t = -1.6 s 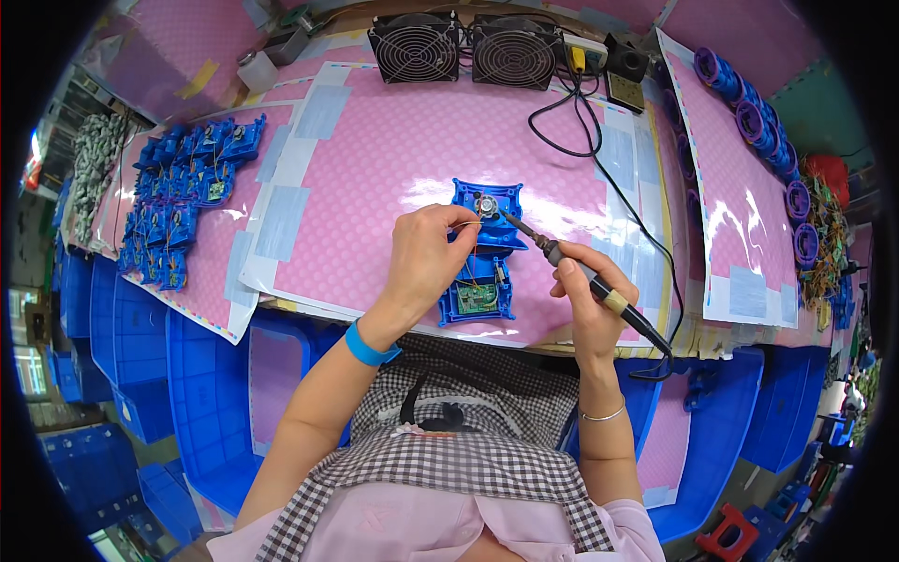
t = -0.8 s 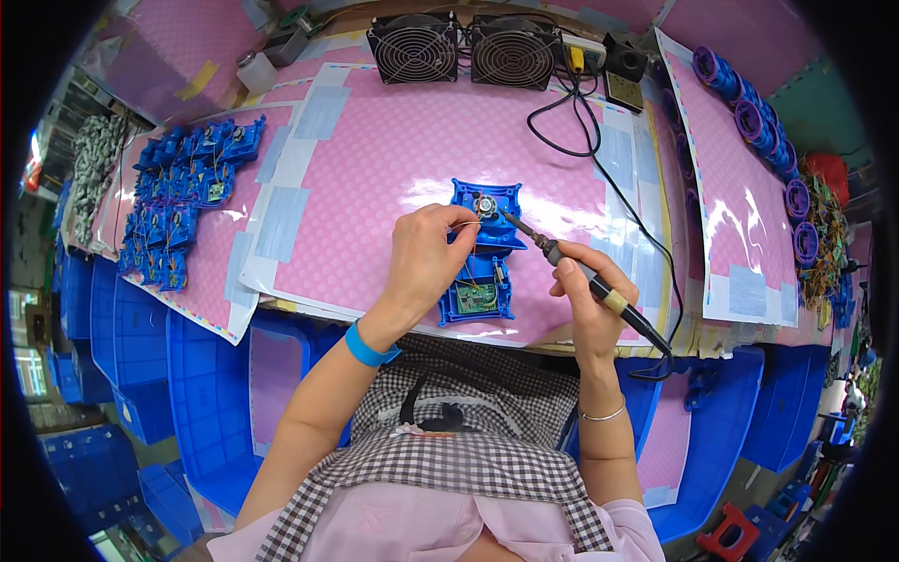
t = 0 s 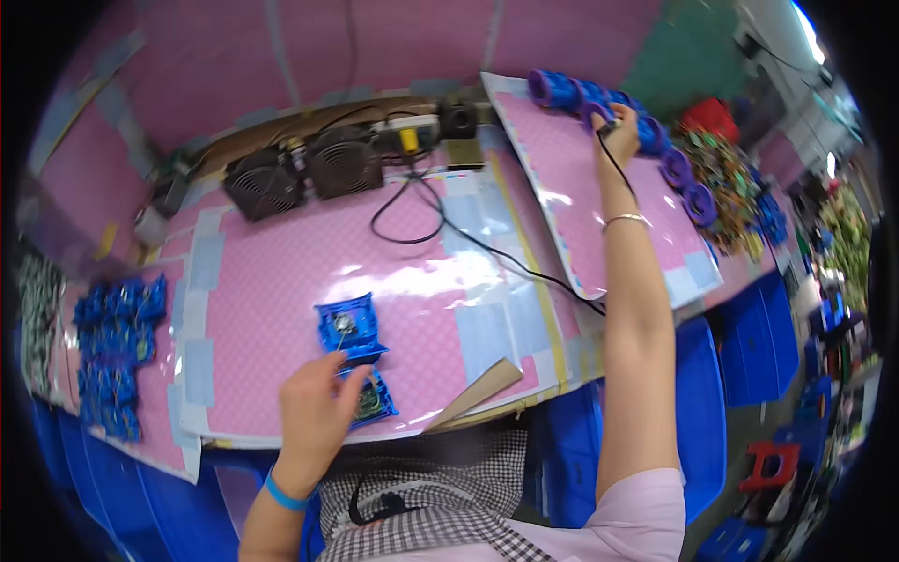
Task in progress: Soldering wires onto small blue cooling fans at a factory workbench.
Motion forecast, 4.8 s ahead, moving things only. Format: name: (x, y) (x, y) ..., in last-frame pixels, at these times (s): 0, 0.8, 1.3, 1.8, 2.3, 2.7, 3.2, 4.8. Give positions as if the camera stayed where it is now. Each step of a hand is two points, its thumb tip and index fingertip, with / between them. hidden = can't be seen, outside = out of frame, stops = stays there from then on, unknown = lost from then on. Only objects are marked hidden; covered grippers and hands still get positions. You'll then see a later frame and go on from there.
soldering iron: (608, 128) (618, 191) (426, 373) (439, 293) (432, 358) (478, 373) (468, 379) (480, 371)
blue housing half with round metal part: (348, 326) (152, 366) stops
blue housing half with circuit board: (371, 398) (213, 415) (149, 413) stops
blue housing half with round metal part: (600, 114) (544, 141) (363, 341) (385, 324) (371, 331) stops
blue housing half with circuit board: hidden hidden (369, 378) (356, 387) (368, 395) stops
left hand: (352, 366)/(335, 355) (156, 391)/(154, 380) (361, 369)/(345, 370) (343, 404)/(326, 409) (357, 413)/(336, 416) (319, 336)/(327, 330) (351, 341)/(356, 330) (381, 335)/(383, 330)
right hand: (603, 109)/(616, 103) (579, 162)/(591, 148) (404, 362)/(399, 349) (404, 289)/(415, 272) (415, 362)/(421, 358) (489, 372)/(465, 353) (439, 372)/(439, 353) (451, 366)/(452, 352)

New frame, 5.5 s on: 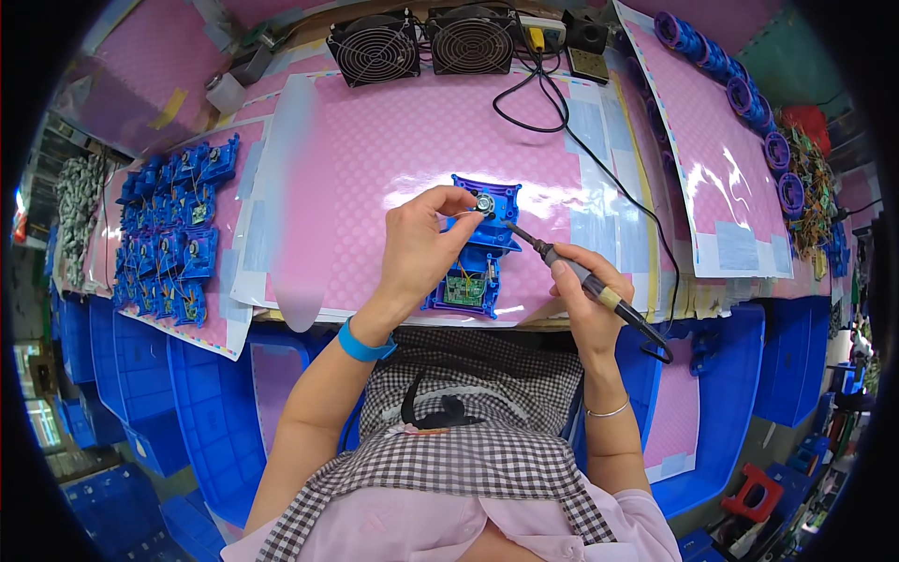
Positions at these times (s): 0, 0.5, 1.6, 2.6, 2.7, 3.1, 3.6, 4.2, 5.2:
soldering iron: (583, 278) (583, 278) (591, 278) (598, 274) (602, 271) (594, 273) (573, 276) (579, 272) (619, 276)
blue housing half with round metal part: (487, 209) (487, 209) (487, 209) (487, 209) (487, 209) (487, 209) (487, 209) (487, 209) (444, 195)
blue housing half with circuit board: (466, 284) (466, 284) (466, 284) (466, 284) (466, 284) (466, 284) (466, 284) (466, 284) (368, 246)
left hand: (474, 215)/(470, 206) (480, 232)/(481, 223) (479, 229)/(480, 225) (476, 230)/(477, 224) (460, 223)/(459, 215) (426, 225)/(419, 226) (464, 216)/(459, 209) (467, 223)/(464, 213) (425, 236)/(415, 233)
right hand: (555, 265)/(558, 250) (555, 265)/(556, 246) (566, 261)/(567, 242) (578, 259)/(579, 238) (582, 257)/(585, 237) (575, 258)/(576, 238) (542, 258)/(543, 239) (550, 256)/(551, 236) (598, 223)/(585, 213)

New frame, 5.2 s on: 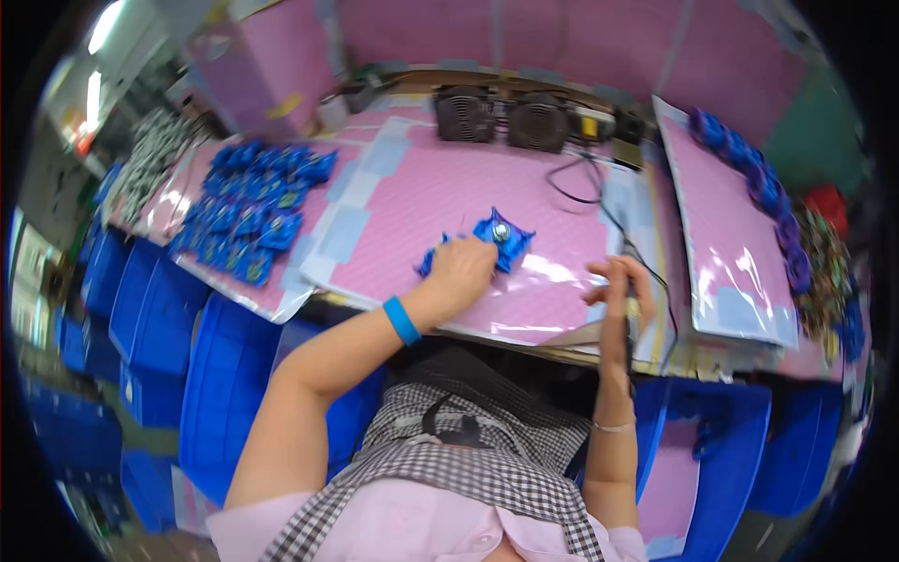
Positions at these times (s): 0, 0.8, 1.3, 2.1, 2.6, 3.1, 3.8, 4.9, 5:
soldering iron: (629, 312) (789, 233) (751, 253) (659, 293) (570, 265) (574, 247) (587, 298) (569, 289) (570, 289)
blue housing half with round metal part: (503, 237) hidden hidden (378, 177) (365, 147) stops
blue housing half with circuit board: (435, 259) hidden hidden (327, 212) (337, 178) stops
blue housing half with round metal part: hidden (787, 200) (731, 215) (602, 250) (517, 229) (543, 211) (518, 233) stops
blue housing half with circuit board: hidden hidden hidden (581, 227) (501, 260) (501, 274) stops
left hand: (480, 267)/(473, 264) (422, 227)/(424, 249) (418, 235)/(433, 238) (368, 199)/(370, 198) (391, 185)/(399, 202) (488, 282)/(462, 288) (467, 239)/(481, 235) (503, 229)/(503, 225) (503, 229)/(503, 226)
right hand: (616, 265)/(609, 260) (789, 219)/(803, 221) (781, 242)/(796, 235) (629, 267)/(642, 260) (540, 249)/(550, 238) (551, 243)/(565, 235) (573, 278)/(570, 270) (549, 276)/(553, 261) (548, 277)/(552, 261)

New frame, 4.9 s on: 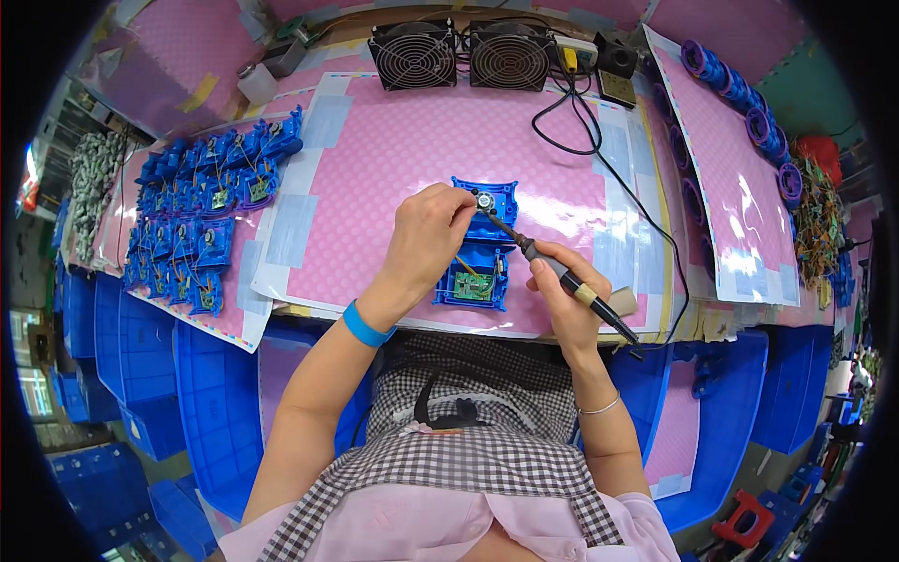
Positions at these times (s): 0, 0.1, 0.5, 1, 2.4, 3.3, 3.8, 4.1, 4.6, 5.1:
soldering iron: (562, 275) (563, 275) (567, 275) (595, 263) (588, 266) (591, 267) (593, 267) (595, 270) (583, 270) (604, 270)
left hand: (470, 208)/(468, 204) (469, 209)/(468, 204) (462, 214)/(469, 204) (479, 221)/(486, 210) (428, 199)/(428, 194) (483, 227)/(482, 219) stops
right hand: (536, 263)/(538, 241) (535, 263)/(537, 241) (539, 262)/(541, 241) (564, 249)/(565, 231) (562, 252)/(562, 234) (560, 255)/(562, 236) (566, 255)/(567, 235) (568, 258)/(567, 238) (558, 258)/(559, 239) (580, 260)/(580, 241)

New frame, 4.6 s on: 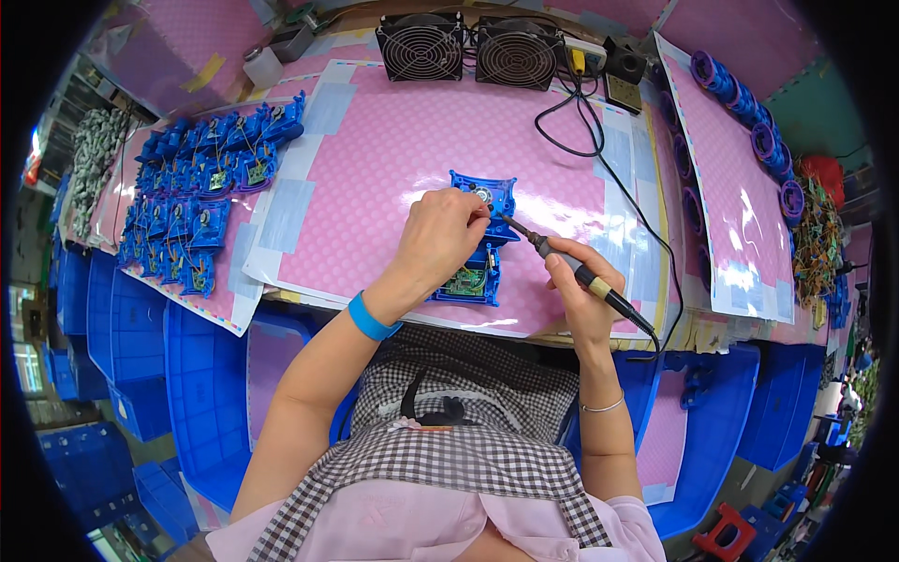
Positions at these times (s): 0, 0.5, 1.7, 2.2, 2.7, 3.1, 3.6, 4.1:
soldering iron: (577, 271) (598, 272) (564, 266) (586, 263) (745, 182) (686, 73) (715, 96) (581, 227)
blue housing half with round metal part: (486, 201) (486, 201) (486, 201) (486, 201) (486, 201) (486, 201) (280, 228) (246, 215)
blue housing half with circuit board: (469, 278) (469, 278) (469, 278) (469, 278) (469, 278) (471, 283) (240, 282) (225, 268)
blue housing half with round metal part: (708, 70) (708, 70) (708, 70) (708, 70) (708, 70) (695, 58) (684, 48) (503, 192)
left hand: (483, 221)/(481, 214) (481, 218)/(480, 217) (467, 214)/(463, 206) (468, 212)/(464, 203) (458, 217)/(456, 210) (488, 267)/(456, 258) (284, 271)/(280, 259) (336, 238)/(368, 281)
right hand: (553, 257)/(555, 239) (575, 261)/(576, 242) (536, 252)/(538, 232) (557, 246)/(561, 225) (747, 136)/(736, 128) (692, 68)/(709, 63) (691, 65)/(704, 66) (541, 218)/(553, 199)

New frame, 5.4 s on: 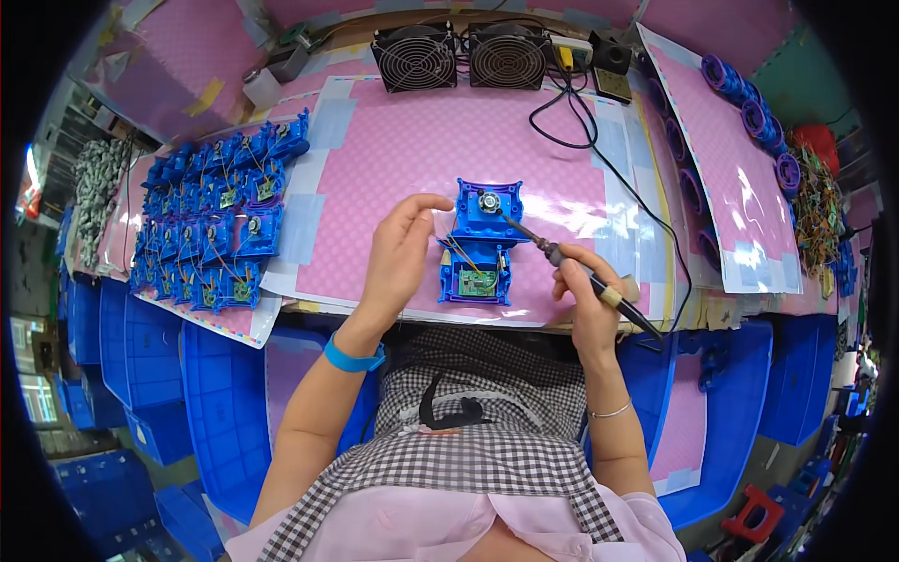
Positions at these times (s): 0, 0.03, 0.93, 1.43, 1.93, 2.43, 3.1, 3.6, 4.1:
soldering iron: (586, 277) (584, 275) (579, 269) (576, 265) (599, 257) (593, 258) stops
left hand: (436, 215)/(449, 207) (440, 216)/(452, 206) (461, 218)/(470, 203) (465, 218)/(473, 203) (483, 218)/(488, 205) (493, 216)/(498, 204) (467, 213)/(460, 210) (492, 225)/(491, 219) (491, 226)/(489, 218)

